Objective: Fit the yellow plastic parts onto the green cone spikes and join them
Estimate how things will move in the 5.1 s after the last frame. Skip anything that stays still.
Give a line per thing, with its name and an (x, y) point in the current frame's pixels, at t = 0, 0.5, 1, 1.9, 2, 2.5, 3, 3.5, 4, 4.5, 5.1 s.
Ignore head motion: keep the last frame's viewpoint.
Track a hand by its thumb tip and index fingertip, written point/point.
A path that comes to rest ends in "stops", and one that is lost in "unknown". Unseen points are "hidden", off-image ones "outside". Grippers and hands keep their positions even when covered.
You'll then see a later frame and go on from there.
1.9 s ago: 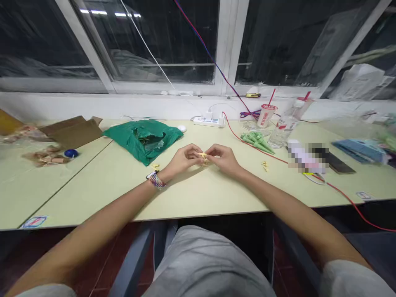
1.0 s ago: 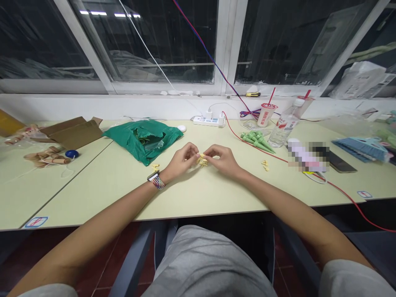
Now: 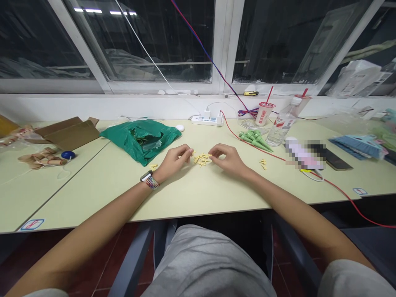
small yellow plastic part: (192, 153) (158, 158) (159, 165) hidden hidden hidden hidden hidden hidden hidden hidden
small yellow plastic part: (209, 155) (265, 163) (263, 164) hidden hidden hidden hidden hidden hidden hidden hidden
small yellow plastic part: hidden hidden hidden hidden hidden hidden hidden (203, 166) (197, 154) (199, 155) (197, 151)
left hand: (194, 150)/(191, 159) (160, 158)/(159, 155) (159, 163)/(160, 165) (168, 167)/(173, 157) (168, 167)/(173, 157) (172, 166)/(177, 157) (187, 136)/(190, 139) (166, 127)/(172, 133) (198, 157)/(198, 158) (200, 156)/(196, 166) (199, 152)/(196, 155)
right hand: (209, 157)/(210, 157) (267, 164)/(268, 164) (267, 165)/(266, 166) (259, 163)/(251, 157) (261, 163)/(252, 157) (255, 162)/(248, 158) (200, 163)/(201, 164) (206, 169)/(205, 170) (199, 157)/(201, 155) (198, 158)/(200, 157) (200, 154)/(200, 154)

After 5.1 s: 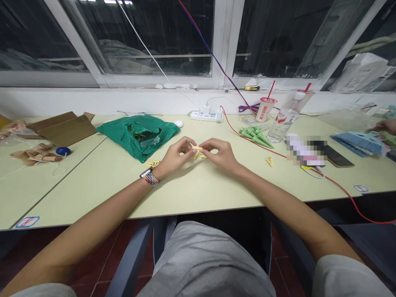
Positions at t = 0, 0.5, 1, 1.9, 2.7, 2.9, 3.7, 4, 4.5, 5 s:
small yellow plastic part: (195, 148) (194, 151) (194, 151) (174, 147) (156, 154) (155, 155) hidden hidden hidden hidden
small yellow plastic part: (199, 148) (198, 151) (197, 151) (213, 151) (275, 160) (273, 161) (272, 162) (269, 161) hidden hidden
left hand: (197, 149)/(194, 152) (192, 145)/(190, 162) (194, 148)/(190, 162) (176, 141)/(174, 151) (156, 149)/(160, 149) (157, 150)/(160, 151) (164, 160)/(165, 159) (165, 161)/(165, 161) (163, 155)/(163, 159) (170, 148)/(171, 152)
right hand: (198, 151)/(198, 151) (198, 151)/(198, 151) (197, 153)/(198, 153) (215, 152)/(212, 153) (277, 162)/(278, 162) (276, 163)/(276, 163) (275, 162)/(274, 163) (273, 159)/(272, 161) (204, 157)/(203, 158) (206, 160)/(204, 161)

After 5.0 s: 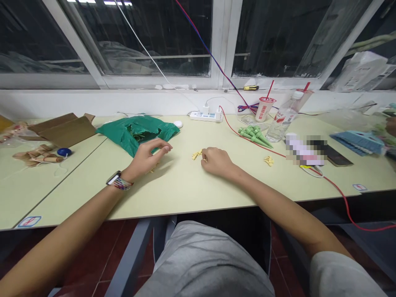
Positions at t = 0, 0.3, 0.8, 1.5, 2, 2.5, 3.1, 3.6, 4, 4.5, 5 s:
small yellow plastic part: (202, 156) (201, 151) (199, 150) (193, 151) (194, 148) (195, 147) (193, 149) (192, 149) (194, 144) (192, 141) (176, 144)
small yellow plastic part: hidden hidden hidden (197, 151) (198, 149) (198, 149) (198, 150) (199, 149) (219, 149) (281, 157) (275, 160)
left hand: (170, 147)/(170, 152) (197, 145)/(197, 146) (200, 148)/(198, 151) (196, 148)/(192, 155) (195, 141)/(191, 160) (198, 148)/(196, 152) (199, 150)/(194, 147) (196, 143)/(189, 156) (196, 146)/(193, 147) (191, 142)/(193, 141) (174, 145)/(173, 145)
right hand: (205, 160)/(204, 160) (203, 148)/(200, 150) (198, 147)/(201, 150) (195, 153)/(196, 153) (197, 150)/(199, 150) (197, 150)/(198, 151) (197, 150)/(199, 151) (199, 151)/(200, 152) (218, 149)/(219, 149) (282, 157)/(283, 158) (277, 159)/(277, 160)

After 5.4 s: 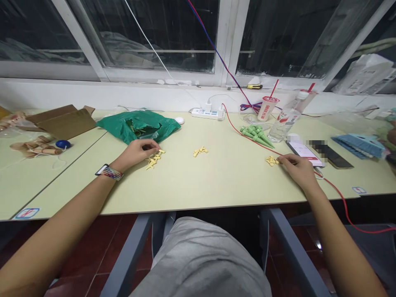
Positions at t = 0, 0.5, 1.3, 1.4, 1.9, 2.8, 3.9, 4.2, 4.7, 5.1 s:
small yellow plastic part: hidden hidden hidden (203, 151) (202, 169) (201, 158) (203, 148) (204, 148) (201, 148) (200, 148)
left hand: (162, 149)/(159, 152) (171, 154)/(170, 156) (185, 143)/(187, 144) (196, 143)/(198, 144) (195, 141)/(197, 143) (198, 147)/(200, 149) (205, 146)/(203, 148) (204, 145)/(202, 147) stops
right hand: (280, 158)/(278, 161) (244, 155)/(241, 156) (203, 156)/(200, 156) (205, 151)/(203, 151) (202, 156)/(201, 156) (203, 162)/(202, 158) (201, 145)/(207, 147) (201, 144)/(206, 147) (201, 144)/(205, 146) (202, 148)/(202, 149)

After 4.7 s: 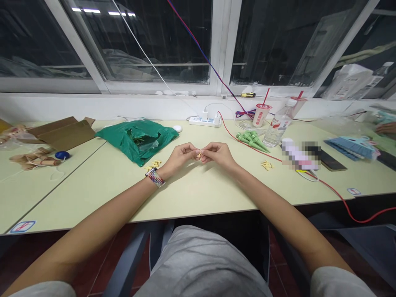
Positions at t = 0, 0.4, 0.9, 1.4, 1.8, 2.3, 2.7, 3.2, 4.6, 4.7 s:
small yellow plastic part: (199, 155) (198, 154) (198, 151) (196, 152) (196, 152) (197, 152) (193, 148) (163, 152) hidden hidden
small yellow plastic part: hidden hidden (201, 152) (201, 152) (200, 152) (200, 152) (203, 150) (271, 157) hidden hidden
left hand: (201, 151)/(198, 154) (201, 151)/(198, 155) (202, 154)/(199, 153) (195, 145)/(193, 161) (195, 145)/(193, 160) (196, 146)/(192, 160) (196, 147)/(193, 149) (163, 152)/(163, 153) (173, 159)/(172, 160) (171, 155)/(170, 158)
right hand: (199, 151)/(203, 153) (200, 155)/(200, 156) (199, 151)/(203, 152) (198, 154)/(202, 151) (197, 153)/(202, 151) (197, 154)/(202, 151) (202, 152)/(203, 151) (272, 158)/(272, 157) (249, 156)/(245, 156) (230, 156)/(227, 155)

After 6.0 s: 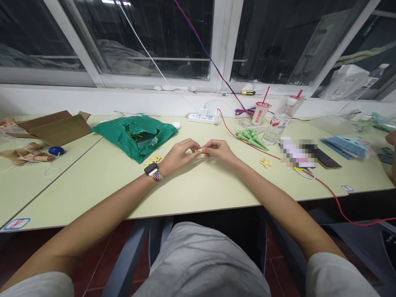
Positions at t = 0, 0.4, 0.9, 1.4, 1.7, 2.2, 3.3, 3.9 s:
small yellow plastic part: (201, 150) (200, 151) (197, 152) (198, 150) (197, 149) (196, 151) (197, 150) (165, 148)
small yellow plastic part: hidden hidden hidden hidden (201, 150) (200, 151) (201, 151) (257, 149)
left hand: (202, 152)/(200, 152) (202, 151)/(201, 154) (198, 147)/(191, 158) (198, 146)/(195, 158) (200, 150)/(196, 150) (200, 154)/(197, 154) (198, 149)/(198, 149) (166, 150)/(167, 150)
right hand: (201, 150)/(204, 150) (201, 152)/(204, 151) (197, 154)/(200, 153) (199, 152)/(202, 151) (200, 152)/(202, 151) (199, 152)/(201, 152) (200, 153)/(201, 151) (257, 151)/(256, 150)

